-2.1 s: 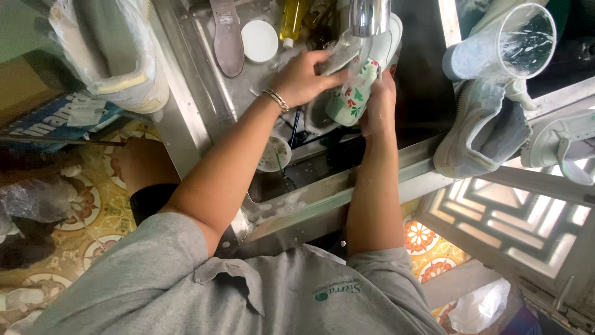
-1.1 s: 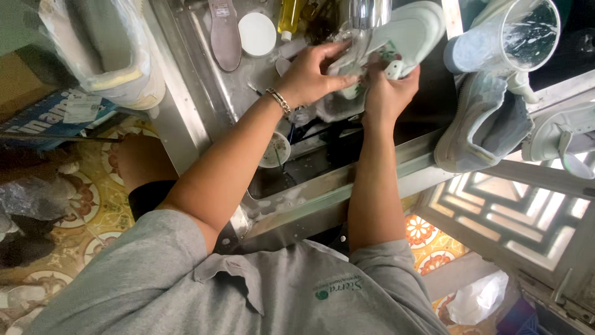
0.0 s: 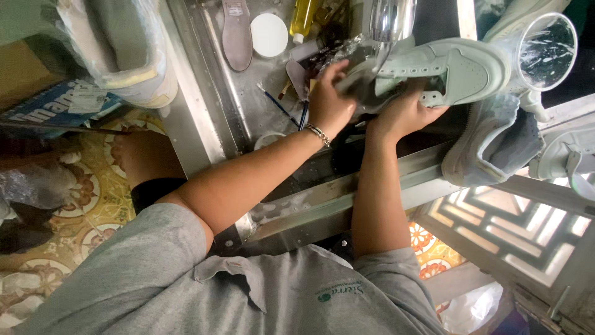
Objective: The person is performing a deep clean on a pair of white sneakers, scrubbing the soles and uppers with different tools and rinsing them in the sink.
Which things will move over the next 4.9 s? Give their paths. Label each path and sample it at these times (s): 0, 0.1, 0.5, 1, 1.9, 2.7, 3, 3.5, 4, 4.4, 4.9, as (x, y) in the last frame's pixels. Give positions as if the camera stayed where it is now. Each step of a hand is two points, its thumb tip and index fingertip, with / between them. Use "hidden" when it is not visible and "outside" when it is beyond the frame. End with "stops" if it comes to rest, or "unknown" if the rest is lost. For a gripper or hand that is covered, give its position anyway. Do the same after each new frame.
white sneaker with floral tongue: (430, 74) (423, 74) (430, 76) (425, 69) (390, 80) (408, 90) (432, 96) (389, 124) outside outside (561, 5)
left hand: (349, 103)/(348, 63) (363, 101)/(351, 66) (348, 106)/(357, 63) (355, 90)/(347, 96) (358, 99)/(328, 55) (341, 71)/(342, 72) (370, 73)/(370, 73) (382, 79)/(393, 70) (374, 77)/(379, 61) (360, 92)/(368, 67) (317, 89)/(322, 72)
right hand: (423, 72)/(451, 75) (421, 74)/(449, 77) (421, 78)/(452, 83) (411, 72)/(446, 74) (393, 77)/(374, 64) (387, 86)/(405, 100) (413, 100)/(441, 109) (345, 191)/(406, 156) (541, 200)/outside outside (539, 1)/(536, 36)

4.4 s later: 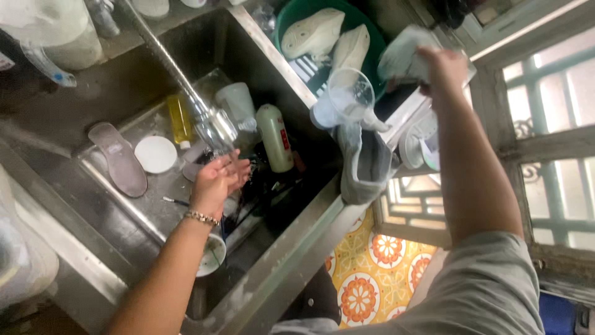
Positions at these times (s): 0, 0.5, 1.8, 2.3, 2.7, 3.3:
white sneaker with floral tongue: (409, 56) (341, 64) stops
plain white sneaker: (351, 51) (351, 51) (345, 57) (331, 63) (334, 45) (335, 37)
left hand: (240, 176)/(238, 153) (208, 186)/(207, 170) (200, 201)/(200, 186) (198, 208)/(199, 191) (205, 185)/(211, 183) (211, 192)/(220, 176)
right hand: (418, 49)/(421, 58) (339, 58)/(353, 76) (330, 82)/(321, 60) (329, 74)/(323, 61) (325, 50)/(329, 35) (320, 36)/(326, 24)

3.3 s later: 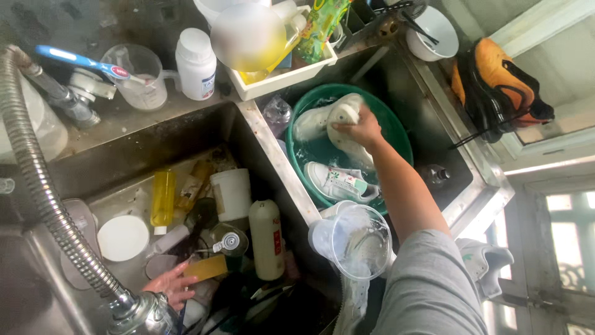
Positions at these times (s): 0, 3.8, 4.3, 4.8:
plain white sneaker: (351, 130) outside hidden outside
plain white sneaker: (318, 119) hidden hidden outside
left hand: (171, 285)/(191, 261) outside unknown

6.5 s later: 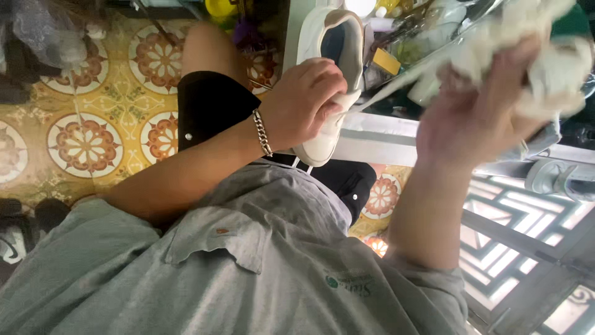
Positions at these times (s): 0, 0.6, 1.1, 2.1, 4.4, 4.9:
plain white sneaker: (330, 86) (323, 87) (325, 91) (321, 91) (19, 268) (159, 276)
left hand: (332, 98)/(336, 93) (332, 122)/(327, 116) (335, 129)/(328, 115) (332, 128)/(326, 112) (26, 266)/(32, 275) (130, 205)/(126, 193)
right hand: (508, 48)/(531, 43) (332, 86)/(337, 86) (351, 58)/(363, 44) (354, 92)/(351, 96) unknown

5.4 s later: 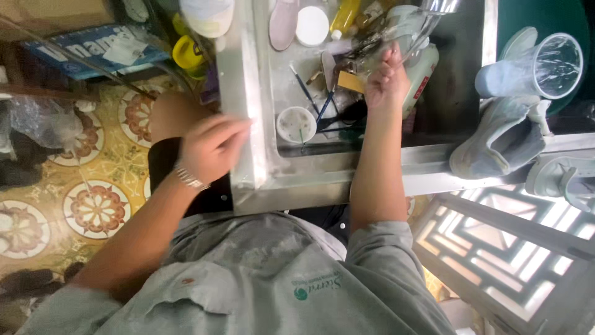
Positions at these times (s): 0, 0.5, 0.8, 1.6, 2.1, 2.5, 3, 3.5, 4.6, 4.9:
grey insole: (328, 70) (328, 70) (328, 70) (328, 70) (333, 68) (373, 55) (367, 38) (330, 28) outside outside
left hand: (247, 128)/(253, 122) (450, 42)/(445, 53) (417, 24)/(419, 24) unknown
right hand: (401, 50)/(394, 42) (425, 57)/(425, 43) (412, 42)/(400, 29) (408, 44)/(395, 42) (420, 48)/(417, 42) (398, 50)/(409, 35) (371, 38)/(368, 36) (330, 32)/(335, 25) outside outside

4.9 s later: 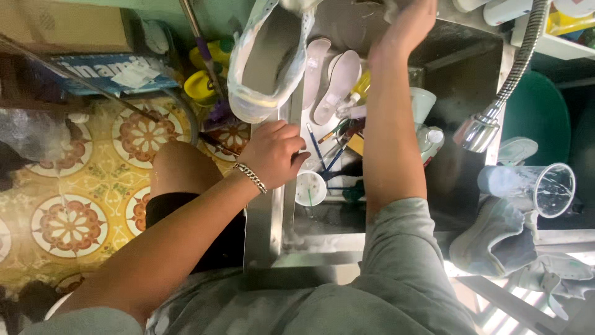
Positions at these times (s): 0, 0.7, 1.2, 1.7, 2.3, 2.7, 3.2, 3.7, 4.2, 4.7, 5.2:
clear plastic jug of white cleaner: (395, 7) (371, 99) (360, 105) (362, 95) (354, 120) (337, 105) (337, 86) (353, 92) hidden hidden hidden
right hand: outside (391, 112)/(384, 133) (373, 111)/(369, 130) (375, 98)/(373, 118) (368, 125)/(370, 138) (351, 109)/(354, 125) (351, 91)/(356, 112) (374, 105)/(367, 119) (438, 22)/(440, 21) (428, 33)/(426, 38) (433, 25)/(446, 15)

